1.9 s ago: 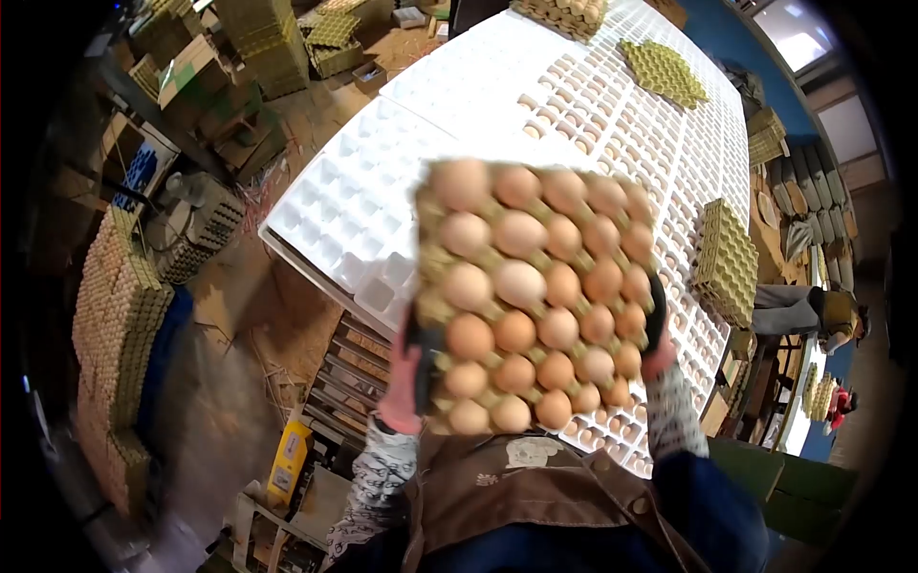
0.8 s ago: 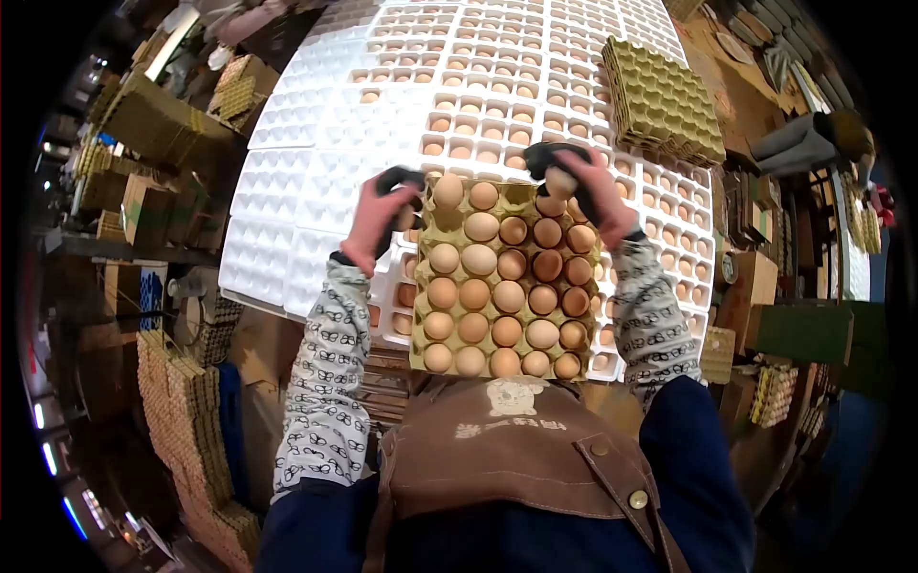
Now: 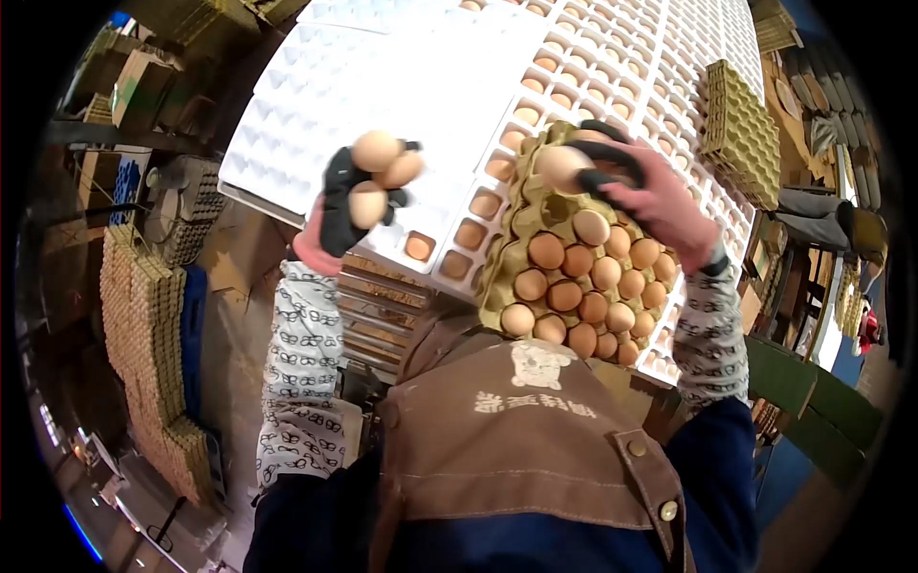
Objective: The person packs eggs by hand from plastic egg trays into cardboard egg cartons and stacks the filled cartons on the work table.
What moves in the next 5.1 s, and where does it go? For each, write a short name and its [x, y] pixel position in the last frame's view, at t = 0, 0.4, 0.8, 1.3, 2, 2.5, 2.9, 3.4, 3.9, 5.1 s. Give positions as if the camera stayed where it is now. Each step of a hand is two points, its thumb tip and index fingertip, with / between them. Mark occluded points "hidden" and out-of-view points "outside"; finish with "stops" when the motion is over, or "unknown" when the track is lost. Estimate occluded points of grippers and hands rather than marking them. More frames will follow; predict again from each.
handful of brown eggs: [380, 172] [377, 185] [406, 183] [386, 176] [386, 176] hidden hidden hidden hidden hidden
handful of brown eggs: [565, 169] [436, 181] hidden hidden hidden hidden hidden hidden hidden hidden
handful of brown eggs: hidden hidden hidden [571, 257] [518, 331] [322, 241] [310, 191] [356, 167] hidden hidden
handful of brown eggs: hidden hidden hidden [680, 264] [584, 284] [340, 170] [369, 157] hidden hidden hidden
handful of brown eggs: hidden hidden hidden hidden hidden hidden hidden hidden [631, 249] [394, 110]
handful of brown eggs: hidden hidden hidden hidden hidden hidden hidden [676, 199] [689, 258] [468, 103]
left hand: [370, 166]/[402, 151] [367, 194]/[366, 172] [401, 159]/[402, 134] [539, 266]/[554, 233] [490, 343]/[506, 298] [357, 242]/[343, 223] [331, 203]/[319, 183] [492, 202]/[501, 160] [637, 234]/[628, 217] [402, 111]/[398, 103]
right hand: [590, 189]/[567, 147] [435, 173]/[435, 159] [483, 183]/[484, 141] [672, 252]/[664, 222] [592, 299]/[589, 263] [346, 184]/[335, 154] [386, 101]/[383, 86] [652, 211]/[667, 174] [695, 263]/[687, 234] [463, 103]/[466, 97]

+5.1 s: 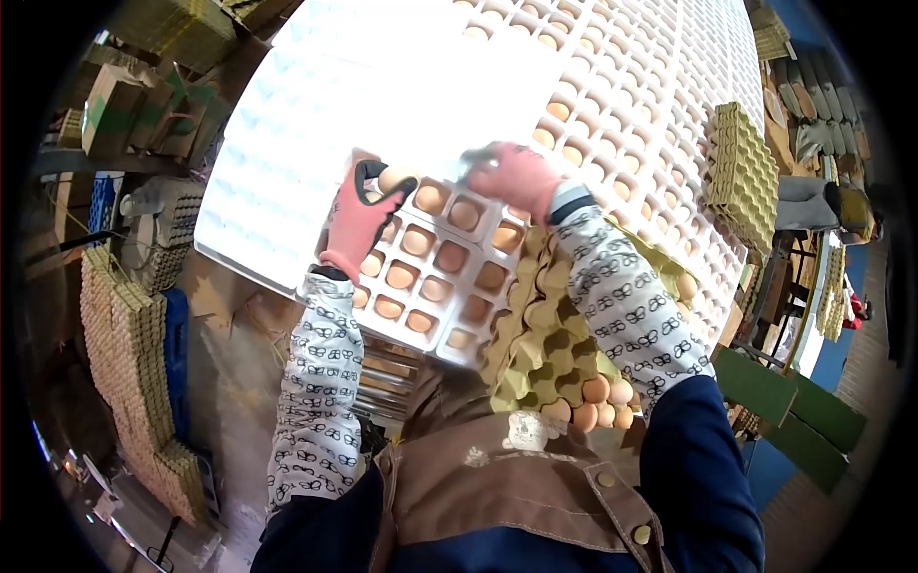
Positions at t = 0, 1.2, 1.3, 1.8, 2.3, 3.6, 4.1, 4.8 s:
handful of brown eggs: hidden [615, 404] [606, 398] [622, 402] [413, 129] hidden hidden hidden
handful of brown eggs: hidden [666, 346] [679, 345] [680, 365] [532, 130] hidden hidden hidden
handful of brown eggs: hidden hidden hidden hidden hidden [609, 422] [615, 426] [473, 160]
handful of brown eggs: hidden hidden hidden hidden hidden [711, 306] [662, 411] [663, 226]
left hand: [403, 186]/[396, 170] [620, 405]/[624, 374] [603, 412]/[610, 380] [613, 406]/[628, 388] [398, 116]/[425, 123] [585, 442]/[616, 415] [602, 445]/[620, 408] [453, 144]/[486, 153]
right hand: [474, 175]/[475, 161] [663, 354]/[676, 334] [678, 355]/[684, 335] [692, 367]/[689, 348] [538, 159]/[536, 125] [724, 318]/[718, 300] [659, 421]/[669, 395] [673, 232]/[662, 208]

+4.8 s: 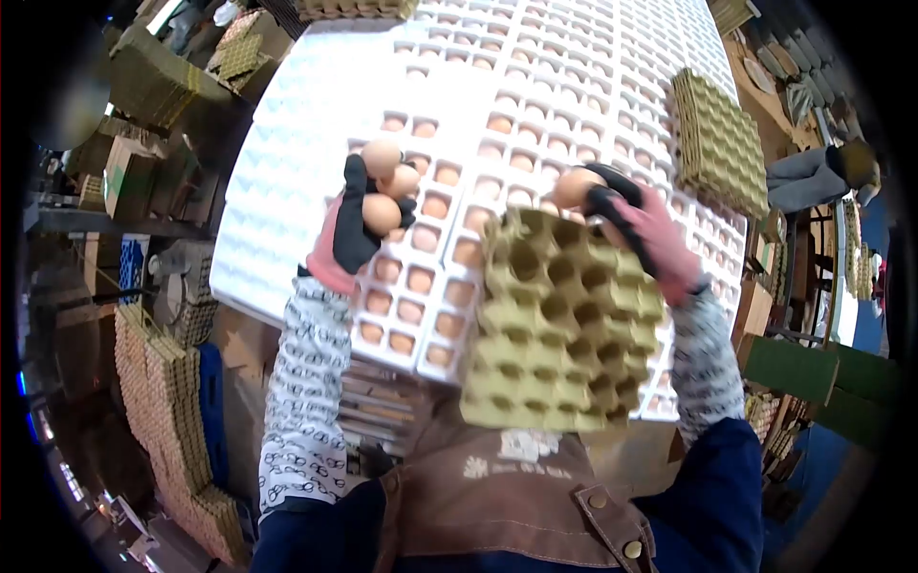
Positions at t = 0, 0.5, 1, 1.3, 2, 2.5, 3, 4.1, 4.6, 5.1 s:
green pulp egg tray: [562, 318] [562, 318] [562, 318] [571, 324] [726, 137] stops
handful of brown eggs: [386, 183] [394, 89] hidden hidden hidden hidden hidden hidden hidden hidden
handful of brown eggs: [585, 198] [494, 76] hidden hidden hidden hidden hidden hidden hidden hidden
brown egg: hidden hidden hidden hidden [510, 247] [558, 255] [470, 221] [515, 231] [506, 242] [506, 242]
handful of brown eggs: hidden hidden hidden hidden hidden [599, 260] [571, 256] [649, 258] [697, 308] [661, 258]
left hand: [360, 174]/[402, 176] [389, 100]/[383, 79] [421, 98]/[423, 76] [468, 371]/[466, 311] [516, 257]/[501, 229] [559, 246]/[566, 227] [435, 222]/[460, 191] [508, 301]/[510, 255] [537, 302]/[535, 261] [558, 300]/[562, 281]
right hand: [593, 199]/[583, 181] [481, 64]/[478, 64] [671, 183]/[675, 162] [646, 400]/[667, 364] [714, 162]/[722, 190] [601, 282]/[594, 242] [577, 272]/[573, 228] [661, 255]/[648, 240] [715, 304]/[687, 298] [675, 253]/[644, 233]

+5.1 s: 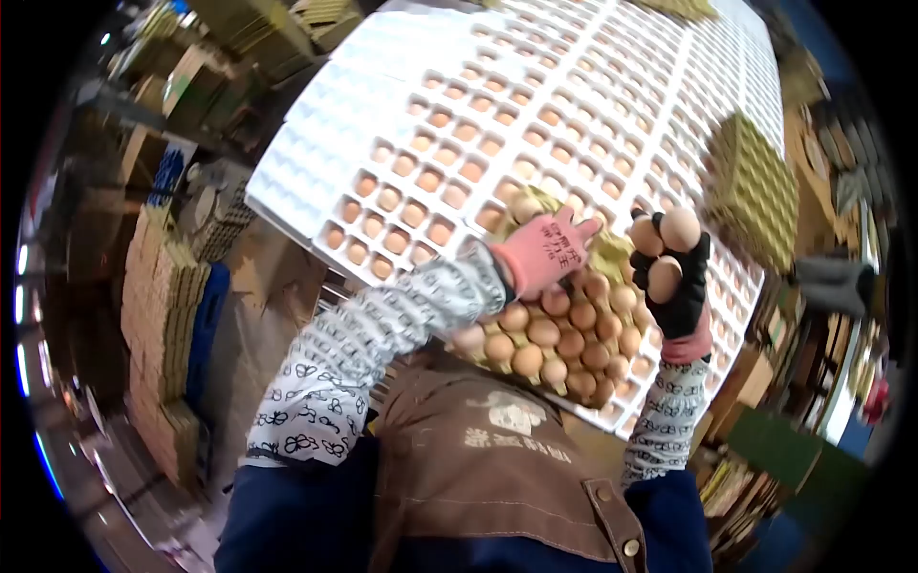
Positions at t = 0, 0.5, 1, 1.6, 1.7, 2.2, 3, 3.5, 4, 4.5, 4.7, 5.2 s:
handful of brown eggs: [664, 246] [395, 102] [363, 87] hidden hidden hidden hidden hidden hidden hidden hidden hidden
handful of brown eggs: [574, 251] [343, 134] [345, 98] hidden hidden hidden hidden hidden hidden hidden hidden hidden
handful of brown eggs: hidden hidden hidden [500, 270] [493, 262] [477, 268] [288, 228] [292, 201] hidden hidden hidden hidden
handful of brown eggs: hidden hidden hidden [595, 281] [611, 287] [633, 309] [318, 178] [309, 170] hidden hidden hidden hidden
handful of brown eggs: hidden hidden hidden hidden hidden hidden hidden hidden [469, 320] [514, 319] [471, 305] [354, 293]
handful of brown eggs: hidden hidden hidden hidden hidden hidden hidden hidden [563, 329] [573, 350] [609, 353] [513, 289]
left hand: [561, 266]/[569, 251] [335, 128]/[340, 124] [336, 94]/[334, 82] [494, 291]/[520, 255] [493, 283]/[515, 252] [491, 300]/[505, 261] [269, 221]/[288, 213] [282, 191]/[274, 177] [456, 355]/[483, 317] [505, 334]/[522, 295] [493, 337]/[501, 288] [340, 286]/[364, 263]
right hand: [677, 241]/[652, 221] [393, 116]/[387, 99] [358, 82]/[357, 69] [599, 302]/[598, 257] [625, 298]/[624, 263] [627, 321]/[623, 275] [330, 187]/[324, 163] [306, 166]/[302, 148] [545, 323]/[551, 277] [582, 356]/[578, 325] [597, 370]/[597, 325] [519, 265]/[495, 279]

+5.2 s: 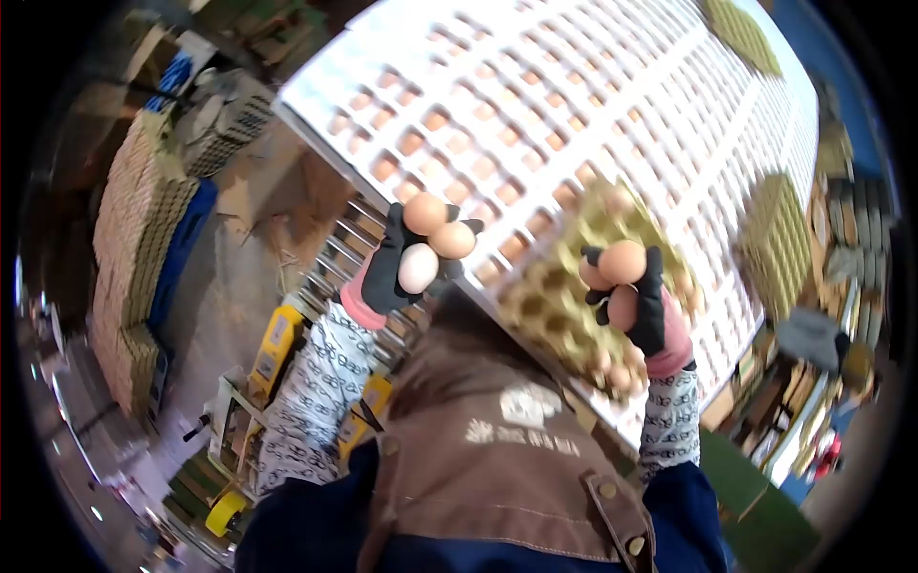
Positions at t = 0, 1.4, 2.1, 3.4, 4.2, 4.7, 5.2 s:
handful of brown eggs: hidden hidden [691, 292] [377, 26] hidden hidden hidden
handful of brown eggs: hidden hidden [708, 312] outside hidden hidden hidden
handful of brown eggs: hidden hidden hidden hidden [620, 328] [646, 372] [632, 341]
handful of brown eggs: hidden hidden hidden hidden hidden [667, 402] [633, 377]
left hand: [421, 227]/[448, 207] [626, 293]/[649, 271] [689, 301]/[698, 275] [378, 18]/[365, 5] [597, 347]/[630, 320] [647, 366]/[657, 341] [634, 349]/[649, 319]
right hand: [633, 257]/[594, 262] [706, 327]/[722, 303] [704, 323]/[717, 305] outside [696, 323]/[711, 287] [667, 406]/[670, 383] [626, 401]/[645, 373]

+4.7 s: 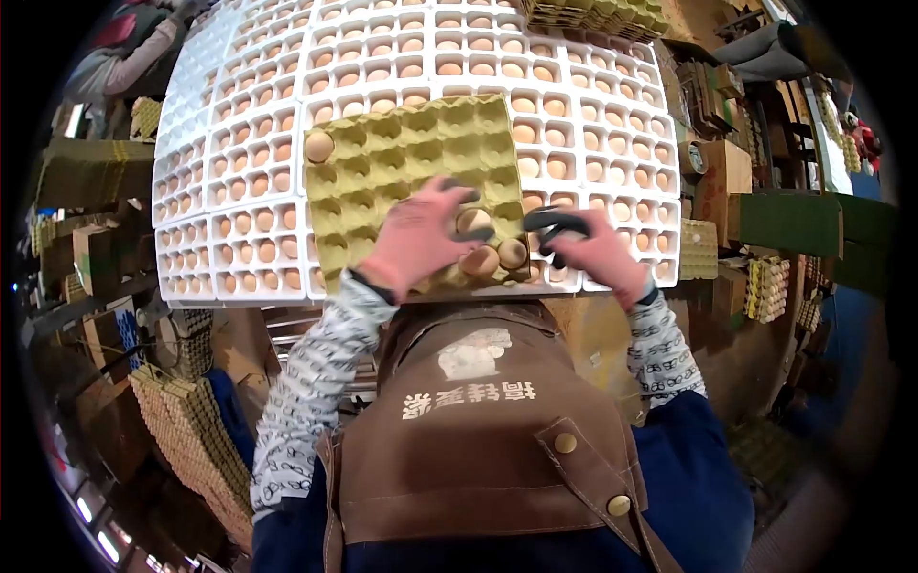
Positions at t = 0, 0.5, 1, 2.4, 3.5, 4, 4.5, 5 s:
green pulp egg tray: [416, 193] [416, 193] [416, 193] [406, 147] outside stops
brown egg: [318, 146] [318, 146] [318, 146] [304, 89] outside stops
handful of brown eggs: [475, 236] [377, 243] [165, 175] hidden hidden hidden hidden hidden
handful of brown eggs: [552, 236] [479, 251] [195, 113] hidden hidden hidden hidden hidden
handful of brown eggs: hidden hidden hidden hidden [306, 160] [319, 191] [145, 175] hidden
handful of brown eggs: hidden hidden hidden hidden [365, 144] [367, 150] [166, 104] hidden
left hand: [465, 232]/[456, 199] [380, 249]/[380, 207] [165, 183]/[163, 173] [275, 209]/[272, 184] [304, 166]/[313, 144] [311, 208]/[307, 174] [134, 179]/[145, 170] [149, 120]/[144, 116]
right hand: [554, 241]/[538, 216] [503, 277]/[485, 235] [196, 122]/[203, 104] [514, 94]/[515, 91] [353, 114]/[376, 107] [387, 169]/[364, 141] [175, 108]/[165, 101] [164, 106]/[157, 102]

